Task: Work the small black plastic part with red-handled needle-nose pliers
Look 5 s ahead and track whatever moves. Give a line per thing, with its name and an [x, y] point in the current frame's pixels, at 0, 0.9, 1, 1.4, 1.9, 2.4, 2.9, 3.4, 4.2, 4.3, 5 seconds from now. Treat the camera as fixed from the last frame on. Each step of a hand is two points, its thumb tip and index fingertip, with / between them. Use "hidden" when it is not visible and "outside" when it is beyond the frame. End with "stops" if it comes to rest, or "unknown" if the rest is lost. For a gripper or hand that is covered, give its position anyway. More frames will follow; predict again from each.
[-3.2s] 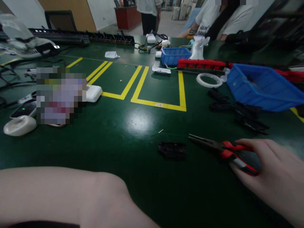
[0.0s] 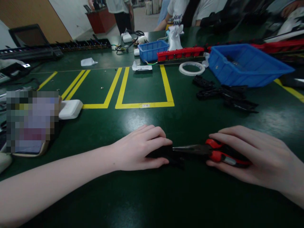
red-handled needle-nose pliers: [214, 152] [212, 158] [213, 157] [216, 154] [217, 154] [217, 155] [219, 151] [216, 151] [215, 152] stops
right hand: [212, 159]/[209, 140] [214, 161]/[211, 142] [214, 160]/[211, 142] [218, 157]/[212, 141] [221, 157]/[214, 140] [224, 156]/[214, 141] [221, 150]/[218, 134] [218, 153]/[212, 135] [217, 154]/[213, 138] stops

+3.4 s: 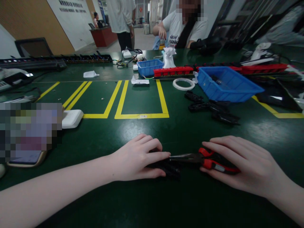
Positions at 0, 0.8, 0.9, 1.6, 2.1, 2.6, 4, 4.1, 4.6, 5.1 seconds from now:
right hand: [207, 161]/[201, 145] [206, 162]/[202, 147] [207, 163]/[202, 147] [205, 162]/[202, 147] [206, 162]/[202, 147] [206, 162]/[203, 146] [211, 163]/[207, 148] [212, 163]/[207, 148] [209, 164]/[204, 148] [207, 166]/[202, 148]

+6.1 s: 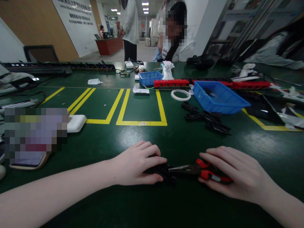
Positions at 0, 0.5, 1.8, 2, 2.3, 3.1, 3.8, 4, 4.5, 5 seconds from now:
red-handled needle-nose pliers: [202, 170] [203, 167] [201, 169] [198, 168] [196, 167] [196, 165] [193, 171] [193, 170] [195, 169] [197, 170]
small black plastic part: [161, 173] [162, 173] [162, 173] [162, 174] [161, 170] [162, 168] [161, 178] [162, 177] [165, 179] [165, 175]
left hand: [161, 179]/[167, 161] [161, 178]/[169, 163] [161, 179]/[170, 163] [161, 179]/[170, 162] [161, 175]/[167, 159] [160, 176]/[166, 157] [162, 194]/[173, 164] [162, 195]/[170, 164] [160, 204]/[162, 167] [160, 182]/[157, 172]
right hand: [204, 172]/[200, 156] [204, 169]/[200, 152] [201, 172]/[197, 153] [198, 172]/[195, 153] [198, 172]/[196, 154] [198, 171]/[197, 154] [195, 174]/[192, 156] [195, 175]/[192, 155] [196, 174]/[194, 153] [197, 173]/[195, 154]

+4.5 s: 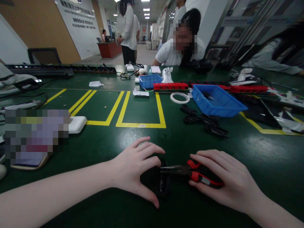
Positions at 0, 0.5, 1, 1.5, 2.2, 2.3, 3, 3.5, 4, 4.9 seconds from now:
small black plastic part: [162, 181] [163, 176] [161, 175] [161, 172] [163, 168] [163, 167] [165, 162] stops
left hand: [158, 206]/[160, 169] [158, 184]/[155, 173] [158, 183]/[155, 172] [156, 181]/[155, 173] [155, 176]/[157, 170] [155, 175]/[158, 169] [154, 170]/[158, 169] stops
right hand: [193, 176]/[192, 156] [195, 176]/[192, 156] [194, 178]/[191, 157] [192, 182]/[188, 162] [195, 178]/[191, 159] [195, 176]/[192, 158] stops

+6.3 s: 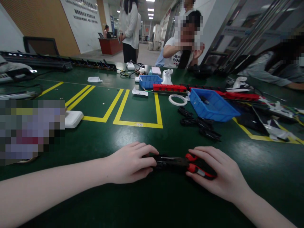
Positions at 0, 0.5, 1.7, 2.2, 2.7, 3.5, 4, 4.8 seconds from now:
red-handled needle-nose pliers: [190, 163] [187, 159] hidden [186, 158] stops
small black plastic part: [159, 161] [158, 165] [157, 166] [153, 162] [151, 163] [148, 167] [150, 176] [152, 176]
left hand: [149, 169]/[154, 168] [149, 168]/[152, 165] [150, 166]/[153, 159] [151, 168]/[151, 160] [150, 166]/[150, 160] [150, 173]/[148, 164] [159, 189]/[152, 180] [158, 184]/[154, 183]

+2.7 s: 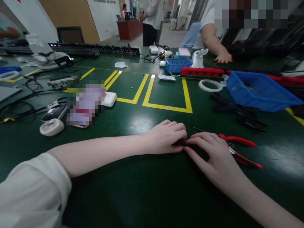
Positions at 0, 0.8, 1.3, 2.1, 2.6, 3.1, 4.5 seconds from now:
small black plastic part: [184, 143] [182, 146] [186, 153] [187, 154] [193, 136] [197, 149] [187, 154]
left hand: [184, 146]/[183, 141] [183, 152]/[181, 145] [196, 165]/[188, 157] [196, 160]/[190, 159] [190, 125]/[187, 137] [198, 149]/[197, 149] [194, 172]/[198, 152]
right hand: [187, 146]/[186, 145] [188, 150]/[184, 148] [195, 155]/[193, 162] [200, 148]/[193, 150] [189, 159]/[185, 153] [198, 157]/[191, 155] [213, 164]/[197, 164]

